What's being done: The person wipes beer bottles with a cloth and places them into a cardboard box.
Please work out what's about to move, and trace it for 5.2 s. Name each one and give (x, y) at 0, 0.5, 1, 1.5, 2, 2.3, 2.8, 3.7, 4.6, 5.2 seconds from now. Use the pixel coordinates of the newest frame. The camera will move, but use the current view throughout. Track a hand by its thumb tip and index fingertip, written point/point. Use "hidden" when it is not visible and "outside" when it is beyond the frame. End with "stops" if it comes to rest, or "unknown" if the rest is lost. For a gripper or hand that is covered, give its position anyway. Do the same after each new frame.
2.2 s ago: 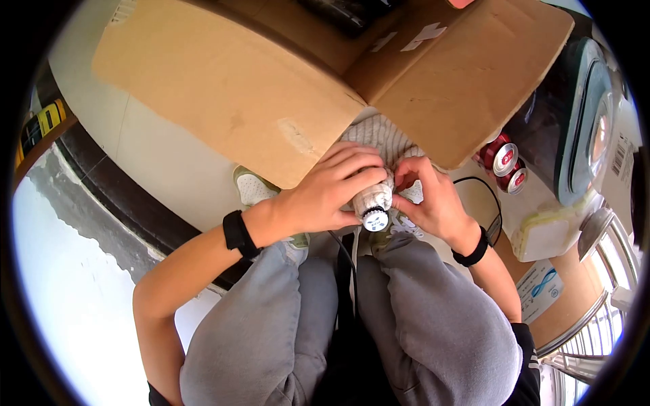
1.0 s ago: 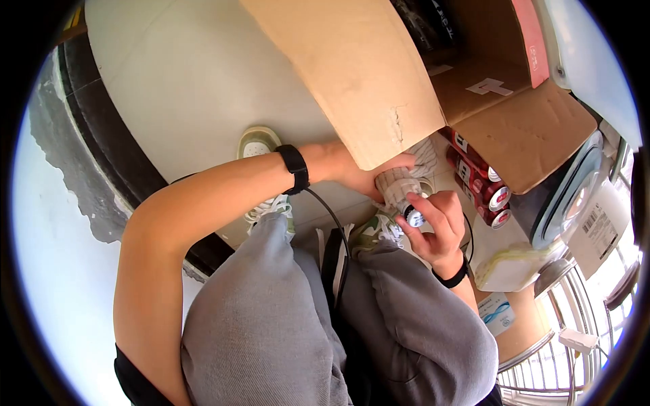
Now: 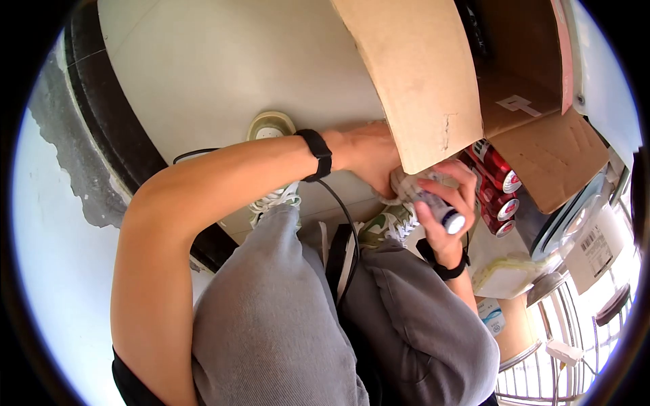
striped beige cloth: (406, 184) (451, 235) (428, 260) (476, 205) (450, 299) (450, 228) (415, 245) (434, 247) (470, 207) (446, 252)
dark blue beer bottle with white neck label: (427, 198) (502, 254) (508, 259) (508, 250) (503, 271) (489, 261) (496, 266) (494, 274) (499, 256) (494, 253)
left hand: (391, 194)/(417, 169) (439, 267)/(451, 242) (426, 288)/(440, 274) (476, 263)/(494, 231) (480, 314)/(484, 297) (451, 296)/(458, 264) (440, 255)/(442, 236) (427, 299)/(424, 274) (454, 259)/(462, 233) (474, 239)/(457, 238)
right hand: (411, 204)/(425, 184) (558, 269)/(536, 261) (572, 271)/(559, 270) (561, 253)/(546, 244) (560, 295)/(544, 288) (563, 249)/(543, 273) (581, 275)/(560, 290) (567, 205)/(556, 235) (565, 270)/(542, 284) (570, 249)/(549, 274)

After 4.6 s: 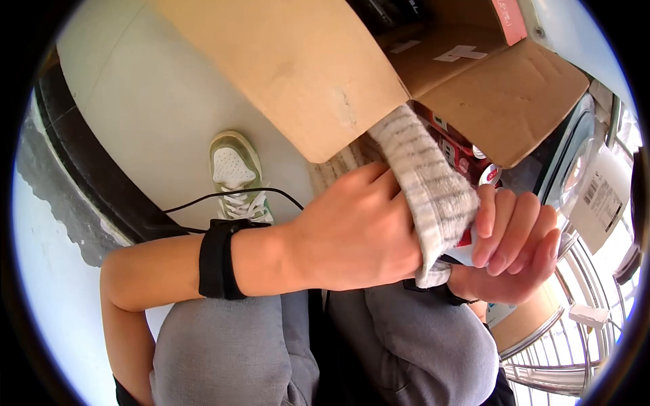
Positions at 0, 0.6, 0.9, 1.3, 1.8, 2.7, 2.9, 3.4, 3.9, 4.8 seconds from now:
striped beige cloth: (418, 183) (395, 240) (364, 239) (400, 171) (361, 255) (411, 235) (406, 234) (386, 229) (381, 206) outside
dark blue beer bottle with white neck label: (462, 235) (455, 232) (441, 235) (447, 204) (443, 251) (443, 240) (464, 238) (507, 235) (507, 256) (546, 267)
left hand: (412, 246)/(415, 215) (417, 221)/(414, 221) (367, 272)/(376, 261) (387, 230)/(397, 162) (358, 302)/(383, 253) (398, 280)/(405, 251) (396, 276)/(409, 231) (404, 295)/(423, 232) (397, 295)/(436, 224) (561, 378)/(592, 256)
right hand: (557, 238)/(527, 262) (562, 208)/(538, 246) (558, 195)/(534, 243) (560, 175)/(529, 216) (568, 236)/(539, 252) (535, 256)/(516, 272) (576, 232)/(554, 250) (483, 339)/(506, 187) (444, 328)/(477, 223) (492, 285)/(542, 230)

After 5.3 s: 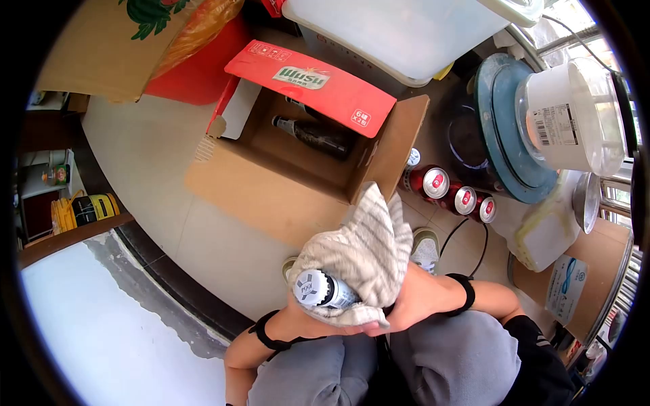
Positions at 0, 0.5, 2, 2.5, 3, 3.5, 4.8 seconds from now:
striped beige cloth: (361, 254) (322, 253) (358, 259) (349, 258) (356, 260) (353, 260) (347, 256)
dark blue beer bottle with white neck label: (345, 294) (337, 286) (384, 264) (381, 238) (379, 244) (378, 241) hidden
left hand: (368, 328)/(358, 263) (330, 298)/(324, 251) (364, 239)/(383, 244) (356, 226)/(368, 227) (346, 234)/(355, 230) (337, 238)/(343, 232) (346, 224)/(355, 226)
right hand: (361, 323)/(337, 273) (364, 335)/(330, 288) (386, 295)/(375, 257) (403, 247)/(409, 222) (395, 259)/(402, 241) (396, 249)/(406, 228) (380, 196)/(384, 189)

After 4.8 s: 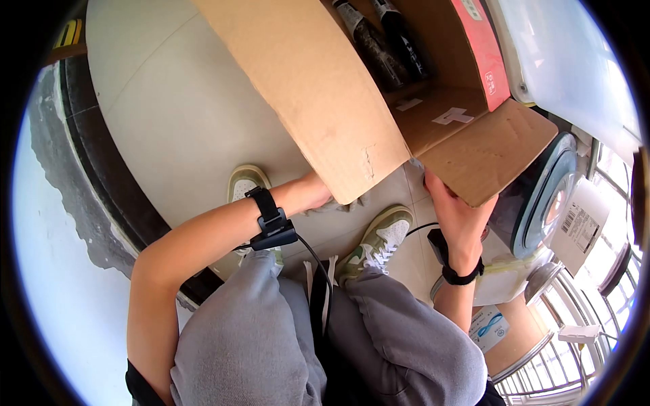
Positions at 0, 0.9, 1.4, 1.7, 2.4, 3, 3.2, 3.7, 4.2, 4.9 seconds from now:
striped beige cloth: (340, 205) (353, 201) (401, 213) (406, 214) (379, 233) (419, 227) (424, 223) (443, 222) (419, 211) (405, 219)
dusty dark blue beer bottle: (374, 48) (374, 48) (374, 48) (374, 48) (374, 48) (374, 48) (374, 48) hidden hidden (357, 55)
left hand: (362, 167)/(367, 175) (369, 172)/(372, 177) (387, 210)/(413, 213) (403, 237)/(413, 232) (382, 294)/(399, 290) (406, 310)/(420, 285) (404, 317)/(401, 288) (382, 24)/(368, 13) (361, 14)/(390, 12) (353, 10)/(383, 10)
right hand: (434, 168)/(445, 164) (431, 179)/(444, 160) (436, 231)/(445, 229) (410, 275)/(419, 271) (378, 264)/(369, 230) (394, 249)/(387, 234) (403, 234)/(398, 223) (443, 224)/(441, 226) (437, 187)/(437, 195) (426, 196)/(429, 206)

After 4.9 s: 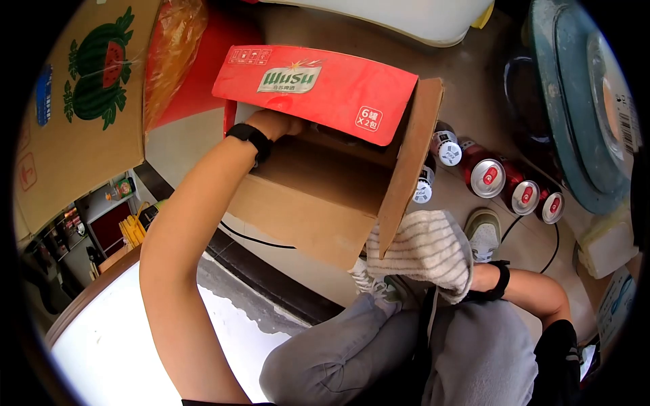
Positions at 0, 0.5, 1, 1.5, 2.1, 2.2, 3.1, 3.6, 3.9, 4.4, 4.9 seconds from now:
striped beige cloth: (425, 251) (426, 248) (422, 253) (423, 262) (412, 252) (408, 247) (443, 286) (457, 263) (432, 269) (441, 262) (445, 252)
dusty dark blue beer bottle: (340, 135) (345, 145) (347, 152) (343, 149) (259, 261) (253, 300) (410, 320) (422, 298) (416, 283) (422, 275) (419, 277)
left hand: (307, 112)/(321, 88) (312, 126)/(329, 104) (304, 160)/(332, 137) (318, 165)/(294, 163) (204, 322)/(188, 337) (194, 362)/(185, 365) (359, 351)/(378, 304) (365, 292)/(381, 289) (367, 250)/(382, 263) (372, 218)/(380, 235) (362, 229)/(387, 230)
right hand: (445, 217)/(448, 226) (442, 221)/(445, 225) (436, 229)/(445, 230) (419, 266)/(420, 269) (405, 274)/(397, 275) (403, 275)/(395, 277) (453, 312)/(424, 302) (448, 287)/(438, 299) (417, 283)/(411, 302) (421, 274)/(414, 258) (426, 246)/(415, 248)

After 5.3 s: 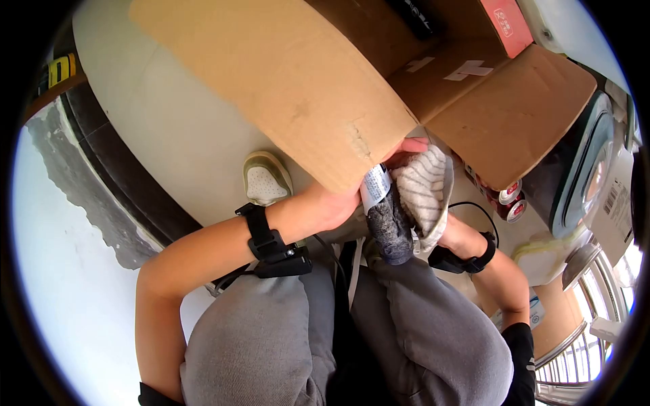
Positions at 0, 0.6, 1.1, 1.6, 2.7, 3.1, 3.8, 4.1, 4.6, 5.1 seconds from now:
striped beige cloth: (424, 193) (401, 193) (387, 206) (384, 214) (404, 203) (405, 216) (411, 183) (383, 193) (368, 216) (398, 220)
dusty dark blue beer bottle: (386, 213) (375, 215) (368, 210) (350, 206) (354, 220) (360, 229) (369, 207) (370, 218) (353, 209) (362, 224)
left hand: (390, 132)/(421, 148) (396, 131)/(414, 145) (354, 132)/(376, 129) (326, 100)/(350, 95) (308, 111)/(330, 110) (324, 123)/(355, 126) (372, 155)/(384, 142) (365, 151)/(371, 133) (324, 122)/(338, 116) (300, 104)/(327, 104)
right hand: (403, 190)/(386, 167) (371, 200)/(362, 183) (369, 219)/(359, 200) (375, 229)/(365, 199) (395, 231)/(368, 182) (367, 207)/(351, 188) (376, 195)/(369, 160) (354, 201)/(355, 169) (362, 220)/(365, 181) (370, 233)/(353, 193)

